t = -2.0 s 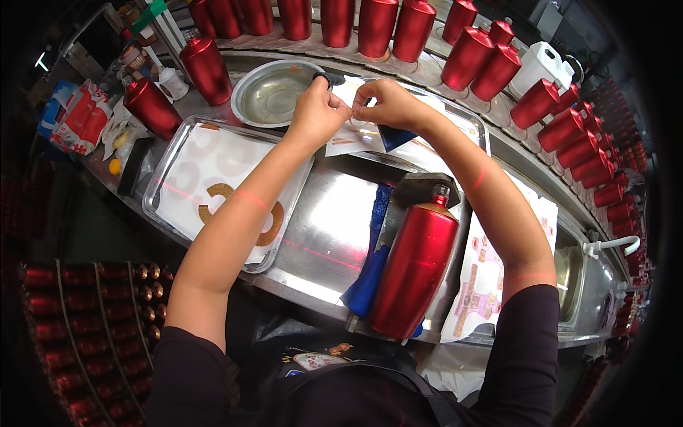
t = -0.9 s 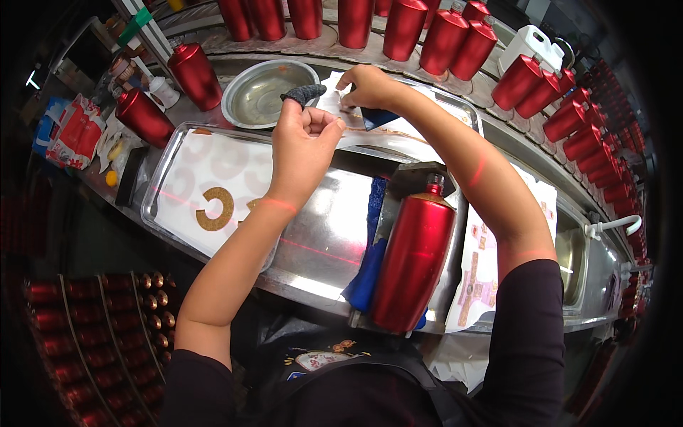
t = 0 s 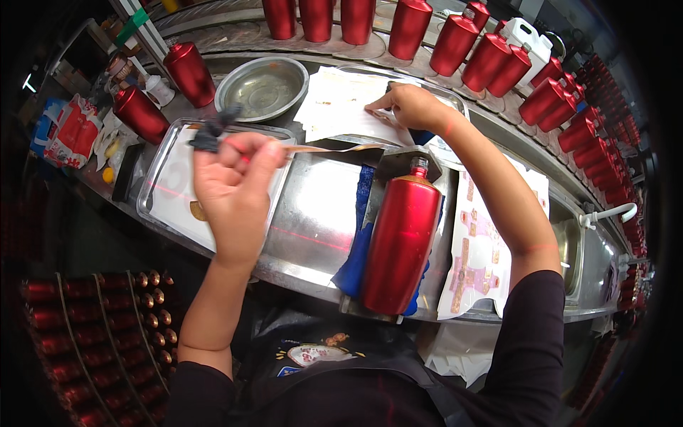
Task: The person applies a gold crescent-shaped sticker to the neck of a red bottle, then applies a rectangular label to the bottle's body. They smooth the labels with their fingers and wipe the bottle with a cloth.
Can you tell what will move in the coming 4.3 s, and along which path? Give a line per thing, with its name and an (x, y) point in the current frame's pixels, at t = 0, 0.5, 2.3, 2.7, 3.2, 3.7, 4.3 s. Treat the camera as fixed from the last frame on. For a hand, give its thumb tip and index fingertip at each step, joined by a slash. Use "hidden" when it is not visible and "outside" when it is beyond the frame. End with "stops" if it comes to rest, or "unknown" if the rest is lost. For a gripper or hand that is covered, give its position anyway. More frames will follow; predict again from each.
red bottle: (399, 241) (399, 241) (403, 222) (403, 224) (401, 222) (402, 224) (406, 214)
thin gold decal strip: (331, 149) (355, 186) (410, 299) (415, 305) (410, 294) (420, 302) (424, 310)
dark blue squeegee card: (422, 136) (454, 270) (448, 347) (450, 357) (442, 346) (450, 353) (451, 360)
left hand: (271, 144)/(247, 124) (314, 168)/(312, 78) (385, 291)/(367, 224) (393, 294)/(372, 223) (373, 287)/(361, 226) (400, 294)/(383, 233) (395, 296)/(404, 280)
right hand: (401, 110)/(372, 106) (391, 223)/(357, 182) (441, 307)/(443, 310) (446, 316)/(447, 320) (435, 307)/(439, 311) (449, 313)/(451, 318) (445, 320)/(449, 324)

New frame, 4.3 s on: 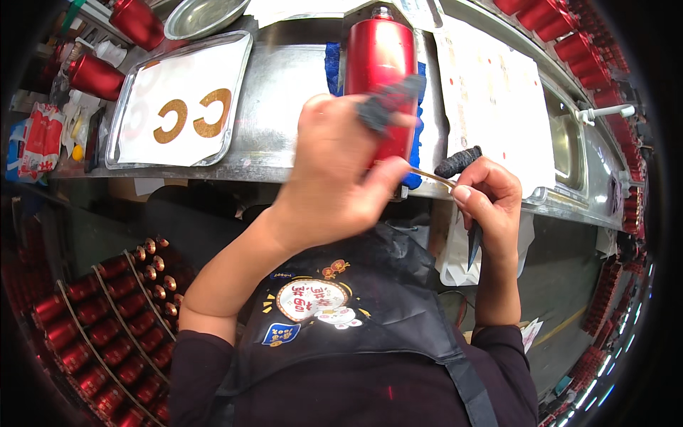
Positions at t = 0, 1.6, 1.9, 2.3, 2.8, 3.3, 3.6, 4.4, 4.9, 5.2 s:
red bottle: (381, 73) (379, 92) (380, 92) (380, 93) (380, 93) (379, 92) (379, 80) (378, 92) stops
thin gold decal strip: (427, 175) (401, 166) (405, 169) (402, 168) (395, 167) (408, 167) (393, 165) (403, 170) (392, 171) (396, 167)
dark blue squeegee card: (474, 243) (462, 233) (463, 234) (461, 231) (455, 224) hidden hidden hidden hidden hidden
left hand: (386, 157)/(392, 133) (361, 153)/(342, 103) (370, 157)/(343, 105) (367, 161)/(344, 111) (347, 196)/(346, 167) (350, 188)/(369, 169) (383, 176)/(398, 156) (357, 190)/(374, 170) (333, 192)/(340, 161) (341, 189)/(360, 165)
right hand: (457, 191)/(461, 196) (448, 175)/(452, 186) (448, 179)/(450, 186) (446, 175)/(449, 184) (438, 171)/(443, 179) (431, 170)/(436, 176) (422, 171)/(429, 176) (429, 175)/(435, 180) (436, 184)/(441, 189) (432, 169)/(436, 175)

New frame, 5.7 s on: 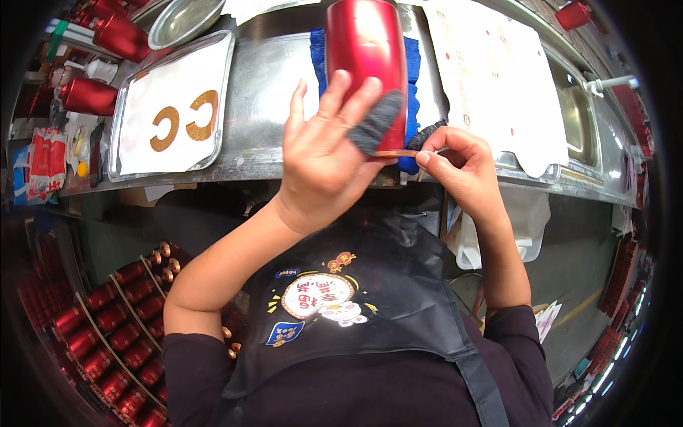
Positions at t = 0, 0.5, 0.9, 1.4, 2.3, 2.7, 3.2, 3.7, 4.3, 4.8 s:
red bottle: (366, 62) (368, 77) (368, 69) (365, 79) (362, 79) (364, 79) (364, 76) (361, 77) stops
thin gold decal strip: (395, 154) (392, 156) (389, 154) (384, 158) (380, 158) (388, 155) (372, 155) (384, 157) (365, 158) (375, 156)
left hand: (380, 155)/(389, 107) (347, 184)/(348, 151) (378, 166)/(393, 152) (348, 186)/(341, 154) (338, 187)/(327, 146) (346, 181)/(354, 157) (368, 164)/(357, 113) (345, 181)/(349, 156) (347, 170)/(334, 127) (340, 183)/(337, 155)
right hand: (419, 158)/(426, 161) (433, 158)/(440, 163) (420, 153)/(428, 156) (428, 159)/(437, 164) (428, 165)/(437, 168) (432, 159)/(439, 162) (410, 165)/(418, 167) (420, 162)/(428, 165) (402, 168)/(409, 167) (416, 160)/(424, 163)

